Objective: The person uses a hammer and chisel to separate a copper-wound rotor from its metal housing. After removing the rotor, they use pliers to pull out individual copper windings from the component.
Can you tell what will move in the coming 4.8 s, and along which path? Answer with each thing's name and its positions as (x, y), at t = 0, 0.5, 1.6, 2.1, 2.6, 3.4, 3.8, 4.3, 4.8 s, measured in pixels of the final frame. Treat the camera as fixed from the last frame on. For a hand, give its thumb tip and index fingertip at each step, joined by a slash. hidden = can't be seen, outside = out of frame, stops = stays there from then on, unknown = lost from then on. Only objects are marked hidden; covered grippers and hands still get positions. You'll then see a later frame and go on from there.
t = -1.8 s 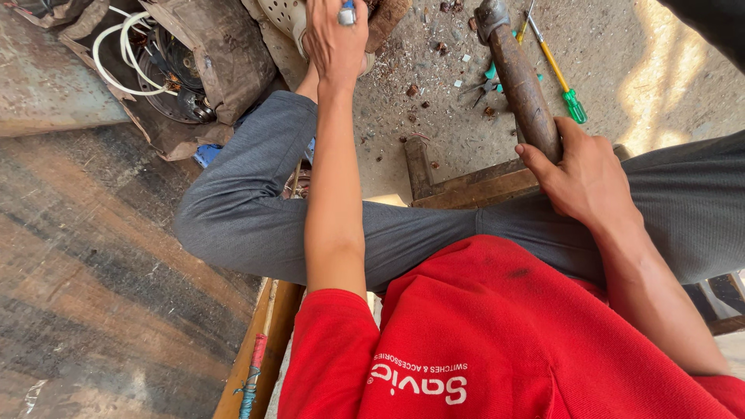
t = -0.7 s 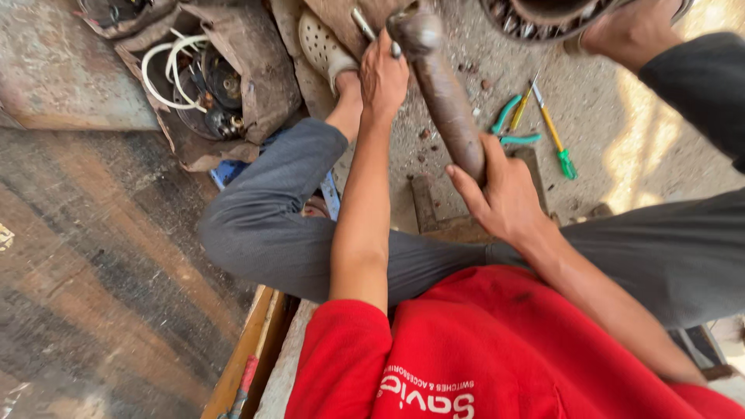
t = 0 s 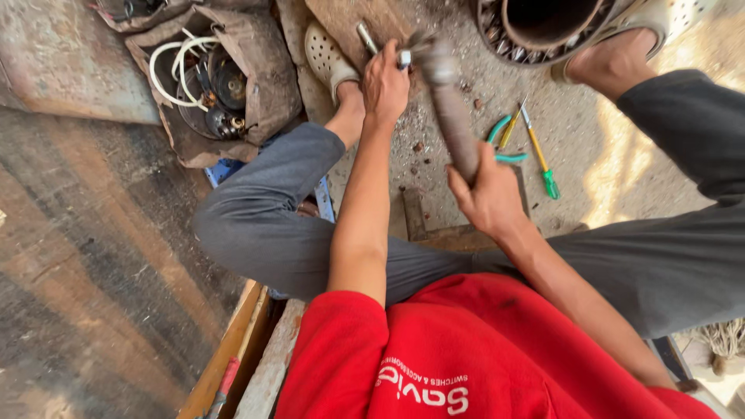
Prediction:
ball-peen hammer with wooden handle: (451, 107) (507, 128) (493, 144) (487, 146) (490, 145) (479, 129) (455, 115) stops
flat chisel with blue handle: (403, 58) (402, 58) (365, 56) (389, 64) (369, 78) (353, 67) (462, 111) (461, 121) (434, 101)
left hand: (404, 57)/(393, 31) (408, 64)/(401, 43) (382, 53)/(375, 64) (397, 56)/(385, 62) (360, 62)/(363, 67) (343, 53)/(350, 49) (449, 121)/(450, 118) (417, 101)/(392, 69) (389, 78)/(366, 71)
right hand: (444, 164)/(466, 147) (502, 191)/(510, 195) (493, 195)/(507, 195) (490, 197)/(506, 197) (491, 196)/(508, 196) (480, 172)/(504, 167) (473, 129)/(474, 117) (470, 136)/(471, 131) (447, 107)/(446, 112)

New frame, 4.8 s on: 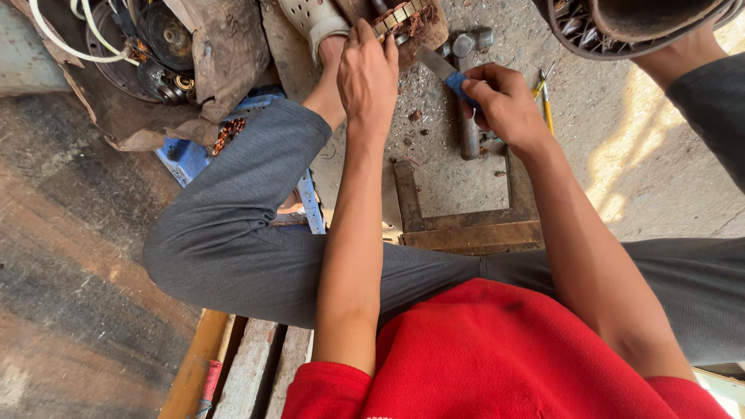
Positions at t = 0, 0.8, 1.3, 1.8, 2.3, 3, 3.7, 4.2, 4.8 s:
ball-peen hammer with wooden handle: (467, 99) (467, 99) (467, 99) (467, 99) (467, 99) (467, 99) (468, 75) (498, 129) (460, 105)
flat chisel with blue handle: (448, 74) (421, 59) (416, 60) (411, 45) hidden hidden (392, 69) (401, 40) (407, 32)
copper-wound rotor with steel shaft: (403, 21) hidden hidden hidden (412, 9) (399, 12) (385, 16) stops
left hand: (389, 33)/(359, 21) (393, 36)/(384, 36) unknown
right hand: (466, 84)/(461, 88) (432, 67)/(427, 67) (426, 63)/(416, 63) (425, 34)/(421, 51) (417, 26)/(428, 12) (379, 33)/(403, 14) (450, 90)/(478, 81) (475, 178)/(476, 159) (465, 166)/(480, 160)

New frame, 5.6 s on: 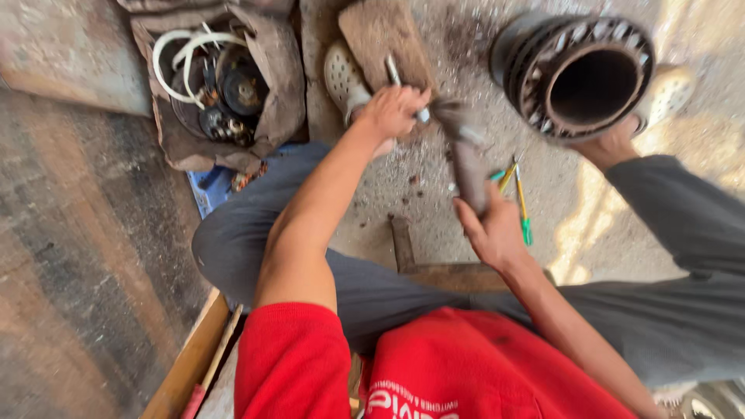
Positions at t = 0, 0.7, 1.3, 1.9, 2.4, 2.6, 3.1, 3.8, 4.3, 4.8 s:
ball-peen hammer with wooden handle: (467, 163) (452, 177) (474, 182) (500, 218) (524, 235) (526, 230) (526, 235) (492, 208) (478, 178) (481, 168)
flat chisel with blue handle: (421, 113) (420, 119) (418, 125) (415, 117) (391, 75) (385, 89) (389, 115) (418, 113) stops
left hand: (417, 117)/(435, 84) (413, 124)/(429, 90) (407, 126)/(424, 96) (417, 119)/(419, 97) (407, 80)/(402, 81) (405, 87)/(398, 89) (402, 107)/(400, 103) (416, 114)/(412, 87) stops
right hand: (460, 203)/(473, 193) (450, 217)/(471, 205) (455, 219)/(462, 219) (488, 247)/(492, 252) (509, 255)/(508, 261) (509, 251)/(509, 260) (507, 256)/(507, 263) (478, 255)/(495, 236) (461, 209)/(479, 202) (464, 208)/(477, 200)

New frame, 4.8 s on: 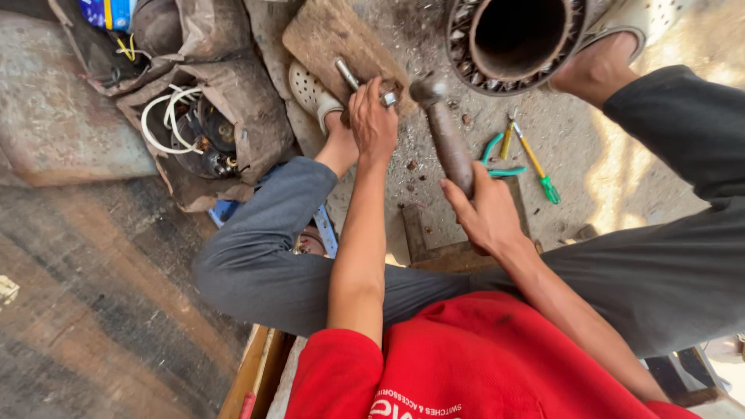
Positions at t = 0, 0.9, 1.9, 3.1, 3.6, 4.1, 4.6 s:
ball-peen hammer with wooden handle: (448, 140) (423, 142) (408, 156) (413, 149) (454, 137) (470, 125) (475, 170)
flat chisel with blue handle: (388, 98) (383, 108) hidden hidden (340, 98) (360, 117) (444, 166)
left hand: (392, 105)/(379, 76) (382, 114)/(371, 83) (376, 115)/(371, 90) (377, 107)/(373, 82) (341, 79)/(351, 75) (381, 111)/(382, 116) (436, 176)/(442, 158)
right hand: (442, 185)/(460, 173) (427, 187)/(449, 176) (421, 199)/(441, 180) (423, 191)/(443, 180) (440, 167)/(451, 167) (468, 155)/(486, 144) (447, 176)/(449, 157)

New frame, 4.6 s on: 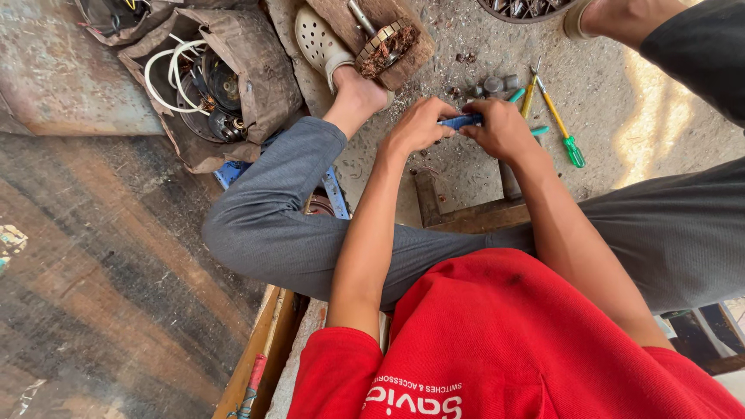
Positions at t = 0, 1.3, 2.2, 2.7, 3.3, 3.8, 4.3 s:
ball-peen hammer with wooden handle: (504, 137) (504, 137) (504, 137) (504, 137) (504, 137) (504, 137) (483, 108)
flat chisel with blue handle: (460, 121) (457, 92) (398, 78) hidden hidden (383, 75) (387, 63)
copper-wound rotor with steel shaft: (387, 48) (389, 50) (376, 76) hidden hidden hidden (392, 33)
left hand: (452, 132)/(458, 113) (387, 71)/(380, 43) (381, 71)/(373, 67) unknown
right hand: (463, 131)/(466, 110) (458, 106)/(465, 98) (406, 92)/(397, 69) (384, 90)/(383, 84) (393, 80)/(393, 63) (478, 158)/(525, 127) (467, 153)/(484, 143)

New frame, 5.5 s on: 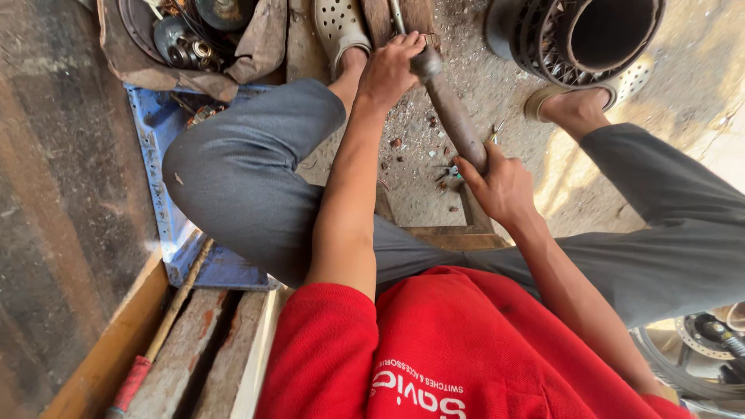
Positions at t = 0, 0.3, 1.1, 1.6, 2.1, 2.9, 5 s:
ball-peen hammer with wooden handle: (452, 113) (492, 109) (463, 113) (470, 122) (491, 146) (465, 115) (471, 126)
flat chisel with blue handle: (415, 61) (418, 59) (413, 62) (410, 66) (383, 33) (423, 148) (415, 106)
left hand: (427, 67)/(429, 30) (431, 64)/(428, 28) (426, 66)/(425, 32) (425, 57)/(427, 29) (407, 20)/(407, 27) (419, 156)/(418, 142) unknown
right hand: (458, 159)/(484, 152) (472, 160)/(490, 150) (467, 162)/(486, 150) (477, 165)/(500, 154) (486, 183)/(492, 194) (453, 155)/(458, 147) (409, 95)/(403, 104)

